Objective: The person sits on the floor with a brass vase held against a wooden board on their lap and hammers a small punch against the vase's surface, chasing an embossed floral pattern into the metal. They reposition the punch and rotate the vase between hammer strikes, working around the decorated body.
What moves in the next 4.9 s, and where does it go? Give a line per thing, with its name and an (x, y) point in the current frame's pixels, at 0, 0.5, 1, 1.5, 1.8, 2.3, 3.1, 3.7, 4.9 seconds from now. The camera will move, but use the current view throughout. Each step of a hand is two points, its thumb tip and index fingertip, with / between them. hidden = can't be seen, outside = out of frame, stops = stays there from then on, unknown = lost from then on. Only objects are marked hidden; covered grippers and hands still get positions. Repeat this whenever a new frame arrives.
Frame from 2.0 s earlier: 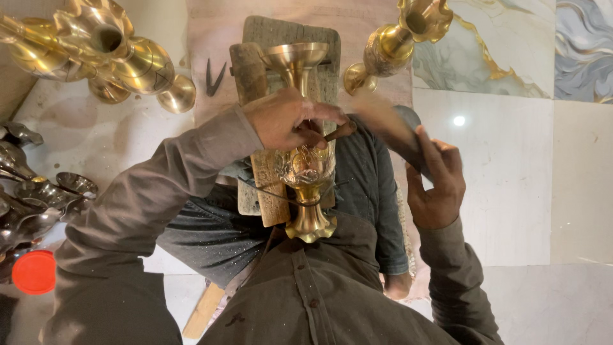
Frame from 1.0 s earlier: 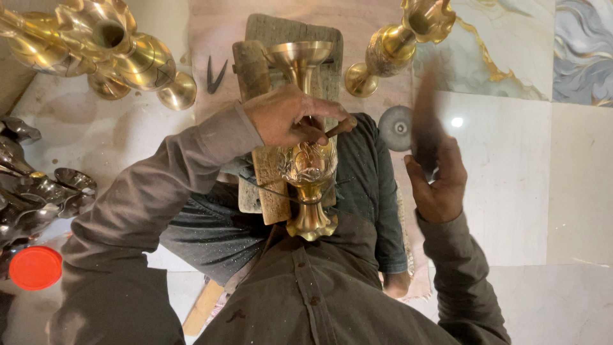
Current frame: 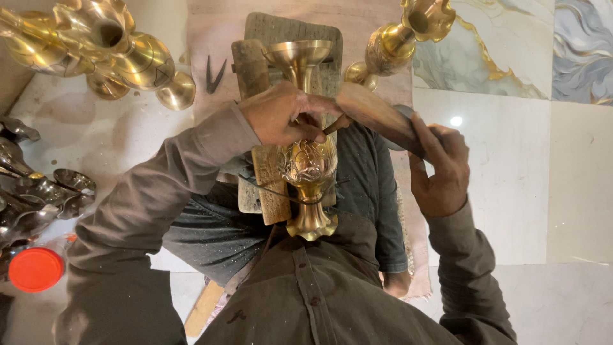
wooden mallet stick: (385, 120) (403, 120) (432, 102) (483, 96) (378, 134) (369, 158) (380, 152) (388, 141) (415, 141)
small metal punch: (334, 127) (336, 123) (334, 123) (333, 124) (325, 108) (324, 124) (337, 135) (335, 139) (339, 132)
left hand: (324, 138)/(344, 108) (320, 138)/(343, 109) (321, 137)/(344, 110) (321, 139)/(342, 110) (322, 122)/(334, 90) (322, 142)/(337, 117) (325, 148)/(349, 122) (325, 147)/(346, 126) (324, 145)/(353, 119)
right hand: (413, 155)/(414, 123) (408, 151)/(425, 111) (409, 144)/(426, 111) (423, 140)/(462, 106) (398, 170)/(402, 133) (374, 193)/(382, 157) (399, 183)/(401, 150) (414, 174)/(416, 144) (415, 169)/(434, 134)

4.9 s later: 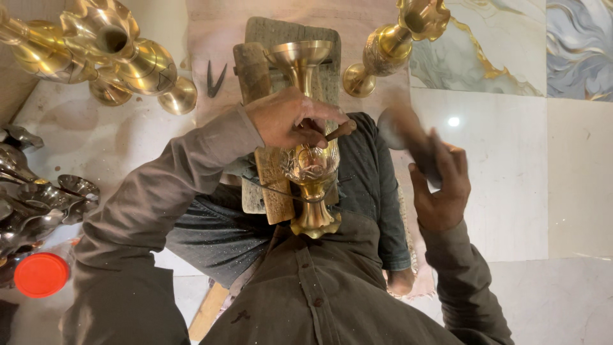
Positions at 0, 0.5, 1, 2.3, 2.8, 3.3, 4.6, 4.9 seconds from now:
wooden mallet stick: (414, 139) (430, 128) (453, 113) (394, 120) (419, 124) (432, 113) (373, 160) (392, 144)
right hand: (415, 167)/(433, 132) (412, 162)/(436, 127) (413, 162)/(436, 128) (416, 155)/(422, 121) (415, 154)/(436, 114) (411, 150)/(429, 123) (384, 189)/(387, 156) (401, 179)/(412, 147)

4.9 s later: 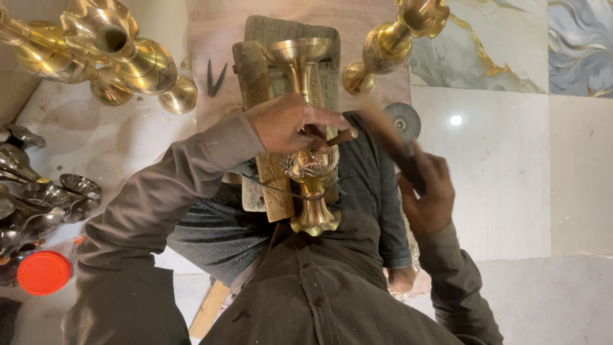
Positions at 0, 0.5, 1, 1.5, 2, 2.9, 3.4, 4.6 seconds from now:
wooden mallet stick: (393, 142) (407, 142) (424, 142) (430, 139) (424, 140) (382, 132) (382, 133) (329, 89)
small metal punch: (340, 138) (340, 140) (340, 139) (339, 137) (340, 136) (337, 137) (333, 134) (296, 126)
left hand: (325, 150)/(352, 126) (324, 149)/(351, 123) (322, 150)/(350, 127) (322, 149)/(349, 126) (324, 148)/(349, 125) (323, 150)/(347, 125) (321, 146)/(343, 123) (305, 137)/(295, 110)
right hand: (401, 177)/(413, 144) (412, 172)/(426, 140) (410, 169)/(436, 134) (409, 166)/(431, 138) (408, 166)/(432, 130) (410, 166)/(410, 134) (405, 167)/(405, 134) (394, 81)/(355, 66)

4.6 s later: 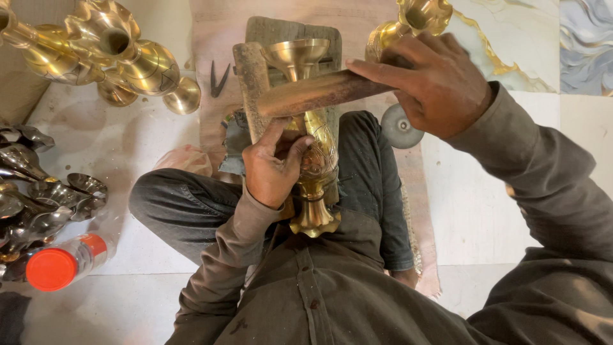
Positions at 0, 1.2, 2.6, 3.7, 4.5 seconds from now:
wooden mallet stick: (330, 90) (346, 81) (371, 144) (390, 125) (431, 98)
small metal punch: (298, 127) (303, 134) (331, 136) stops
left hand: (307, 137)/(297, 111) (310, 146)/(303, 122) (324, 156)/(338, 122) (318, 151)/(338, 122) (318, 152)/(336, 119)
right hand: (397, 82)/(357, 66) (400, 108)/(379, 65) (394, 170)/(385, 137) (410, 155)/(417, 120) (406, 152)/(426, 114)

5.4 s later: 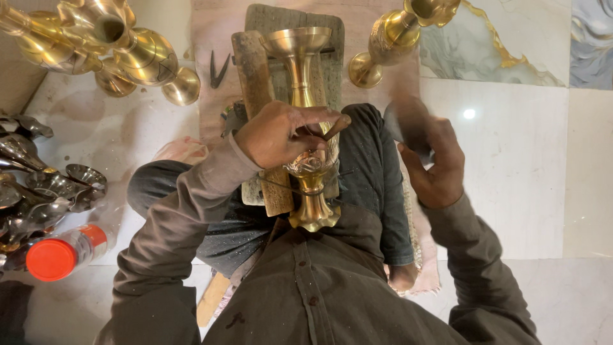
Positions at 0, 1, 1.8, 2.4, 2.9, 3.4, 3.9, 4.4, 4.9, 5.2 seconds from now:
wooden mallet stick: (410, 117) (370, 115) (383, 111) (432, 83) (407, 90) (404, 105) (392, 103) (359, 108) (355, 107) (371, 101)
small metal punch: (336, 127) (333, 132) (334, 126) (331, 127) (327, 128) stops
left hand: (323, 146)/(340, 115) (321, 148)/(338, 118) (322, 147)/(336, 115) (318, 146)/(338, 115) (317, 147)/(333, 115) (319, 147)/(336, 112) (316, 147)/(334, 114) (318, 145)/(327, 112) stops
right hand: (408, 145)/(419, 108) (410, 146)/(403, 115) (413, 144)/(414, 106) (405, 136)/(422, 94) (397, 136)/(411, 109) (399, 140)/(405, 104) (405, 137)/(402, 113) (406, 138)/(395, 106) (409, 134)/(391, 102) (407, 133)/(405, 93)

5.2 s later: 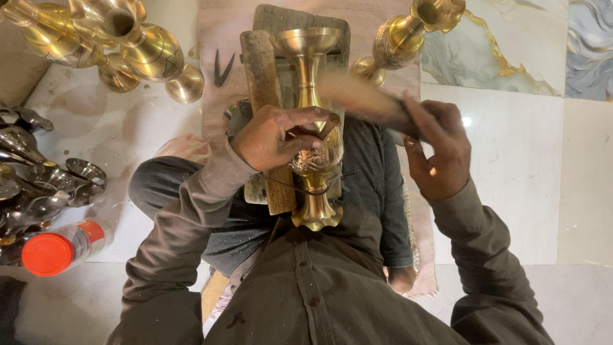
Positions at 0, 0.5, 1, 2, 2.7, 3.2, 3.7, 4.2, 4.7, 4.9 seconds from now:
wooden mallet stick: (374, 103) (358, 107) (348, 108) (325, 85) (327, 82) (349, 59) (353, 68) (339, 88) (331, 100) (337, 92)
small metal punch: (328, 127) (322, 127) (303, 126) (301, 123) (303, 123) stops
left hand: (318, 144)/(332, 114) (317, 145)/(326, 118) (307, 146)/(303, 114) (306, 144)/(298, 111) (309, 144)/(306, 111) (307, 144)/(305, 111) (306, 145)/(305, 115) (305, 144)/(304, 111) (307, 143)/(305, 126) (306, 143)/(305, 109)
right hand: (409, 136)/(408, 97) (410, 138)/(397, 102) (391, 136)/(377, 101) (391, 93)/(359, 63) (388, 102)/(367, 60) (388, 105)/(382, 49) (392, 110)/(384, 58) (392, 109)/(366, 74) (407, 105)/(367, 80) (399, 112)/(367, 76)

